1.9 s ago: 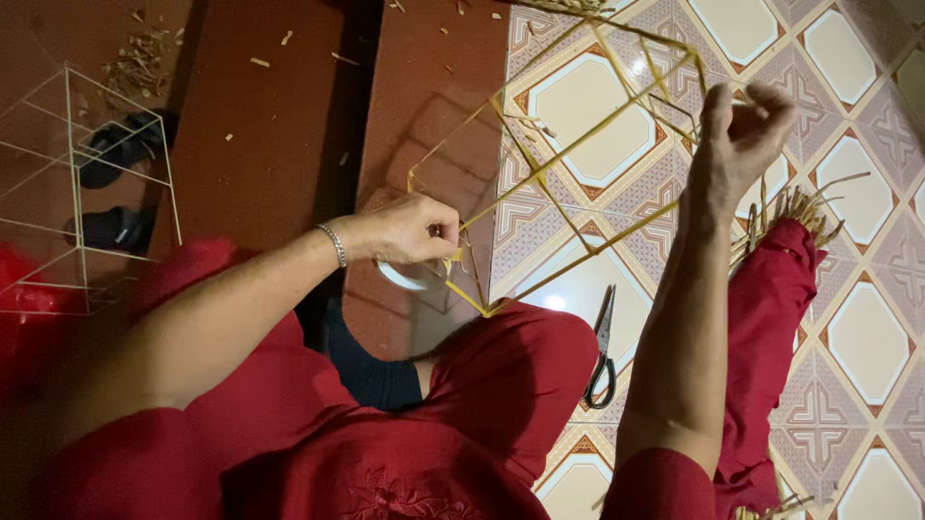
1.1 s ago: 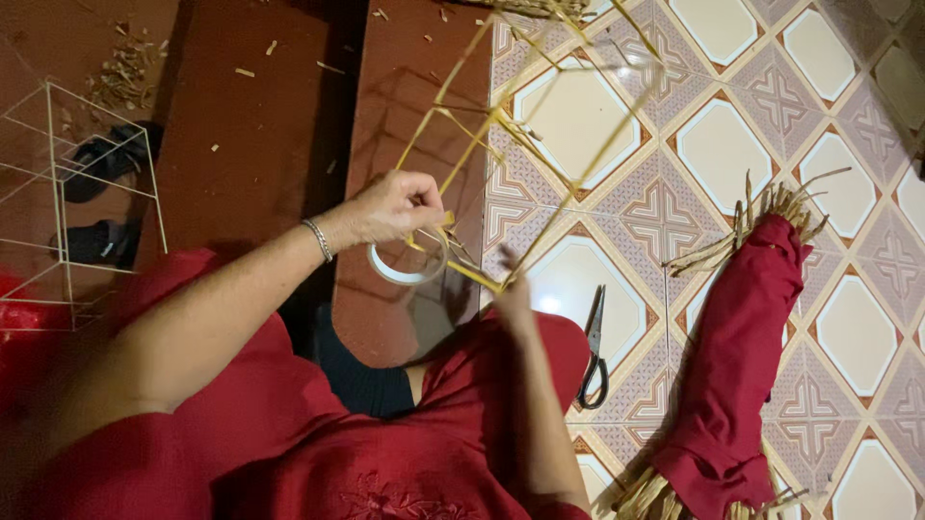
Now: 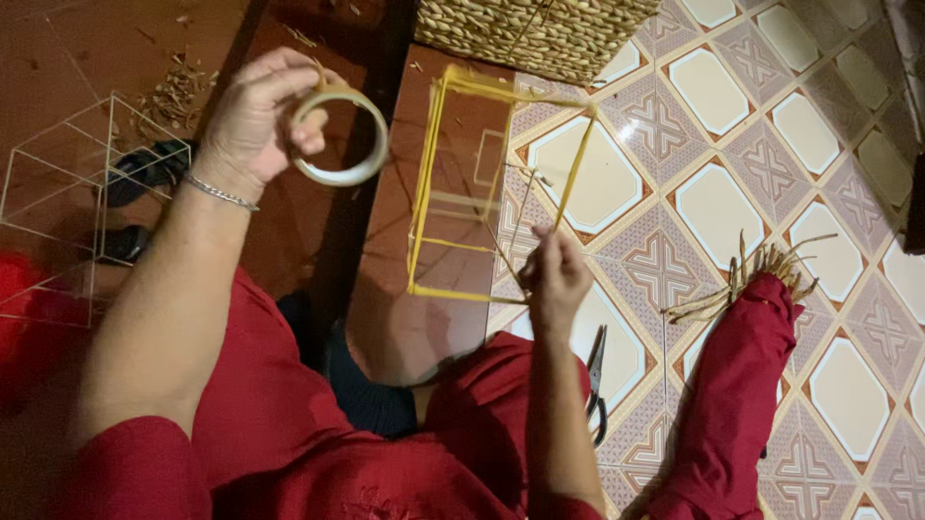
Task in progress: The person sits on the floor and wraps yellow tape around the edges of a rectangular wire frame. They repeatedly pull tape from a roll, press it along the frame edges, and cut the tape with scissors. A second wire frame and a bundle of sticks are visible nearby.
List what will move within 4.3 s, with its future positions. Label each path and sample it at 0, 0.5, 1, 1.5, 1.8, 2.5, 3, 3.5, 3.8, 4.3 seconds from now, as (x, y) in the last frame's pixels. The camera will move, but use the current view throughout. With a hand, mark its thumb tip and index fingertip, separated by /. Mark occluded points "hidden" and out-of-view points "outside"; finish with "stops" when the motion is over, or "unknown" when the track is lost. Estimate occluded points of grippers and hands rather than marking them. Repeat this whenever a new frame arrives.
yellow-taped wire frame: (491, 188) (520, 175) stops
roll of yellow tape: (340, 137) (363, 163) (431, 185) (444, 189) (459, 160) (442, 145) (446, 142) (436, 134) (430, 129) (420, 121)
left hand: (313, 74)/(314, 77) (363, 115)/(374, 111) (441, 184)/(450, 171) (441, 209)/(442, 170) (436, 167)/(448, 157) (484, 135)/(473, 121) (480, 129)/(470, 122) (478, 112)/(484, 118) (473, 126)/(498, 132) (479, 136)/(473, 140)
right hand: (550, 238)/(537, 232) (603, 168)/(581, 171) (508, 196)/(513, 181) (495, 187)/(498, 195) (533, 153)/(546, 164) (583, 152)/(595, 151) (571, 158)/(588, 161) (572, 154)/(579, 161) (571, 153)/(589, 154) (563, 158)/(556, 157)

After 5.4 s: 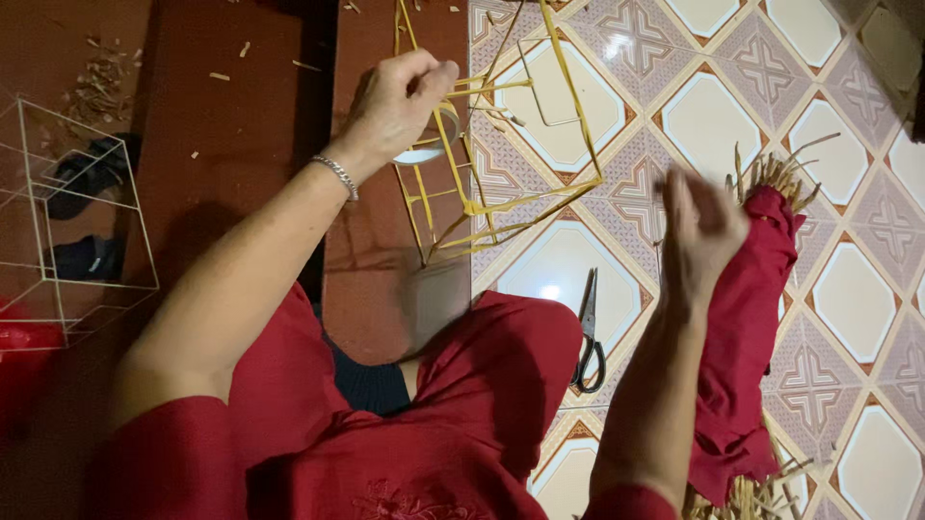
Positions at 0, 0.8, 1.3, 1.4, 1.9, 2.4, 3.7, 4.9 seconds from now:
roll of yellow tape: (423, 134) (419, 143) (413, 138) (414, 138) (422, 141) (425, 150) (416, 175) (412, 146)
black scissors: (588, 337) (595, 322) (599, 313) (564, 293) (501, 203) (485, 185) (485, 177) (599, 350)
left hand: (457, 73)/(446, 82) (437, 101)/(433, 100) (433, 108)/(430, 100) (433, 104)/(430, 99) (437, 96)/(437, 98) (437, 116)/(438, 108) (433, 149)/(435, 151) (437, 138)/(432, 133)
right hand: (668, 185)/(669, 179) (570, 353)/(595, 346) (584, 332)/(610, 306) (560, 321)/(584, 284) (495, 245)/(523, 194) (481, 221)/(509, 167) (482, 216)/(506, 161) (590, 365)/(617, 358)

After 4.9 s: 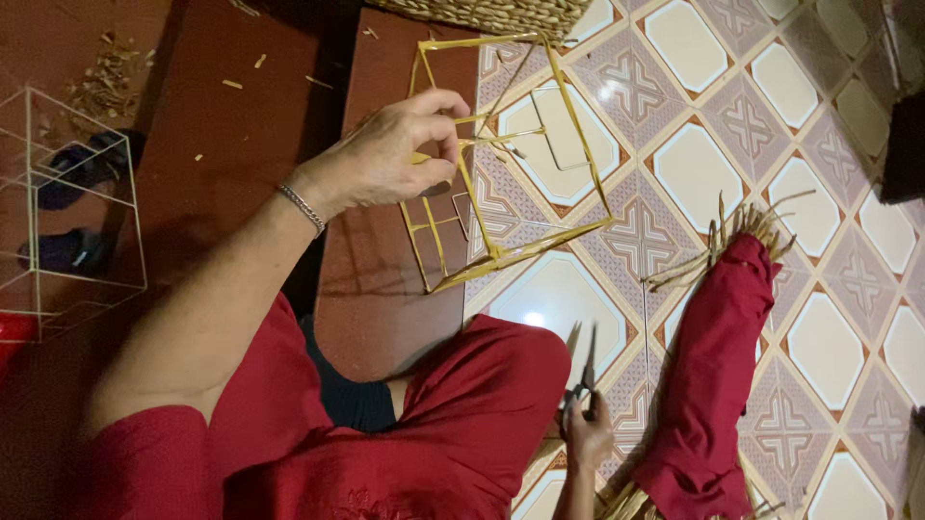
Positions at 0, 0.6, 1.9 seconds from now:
left hand: (447, 168)/(442, 162) (451, 157)/(447, 154) (445, 129)/(442, 124)
right hand: (572, 396)/(599, 391) (559, 399)/(576, 387) (504, 235)/(520, 254)

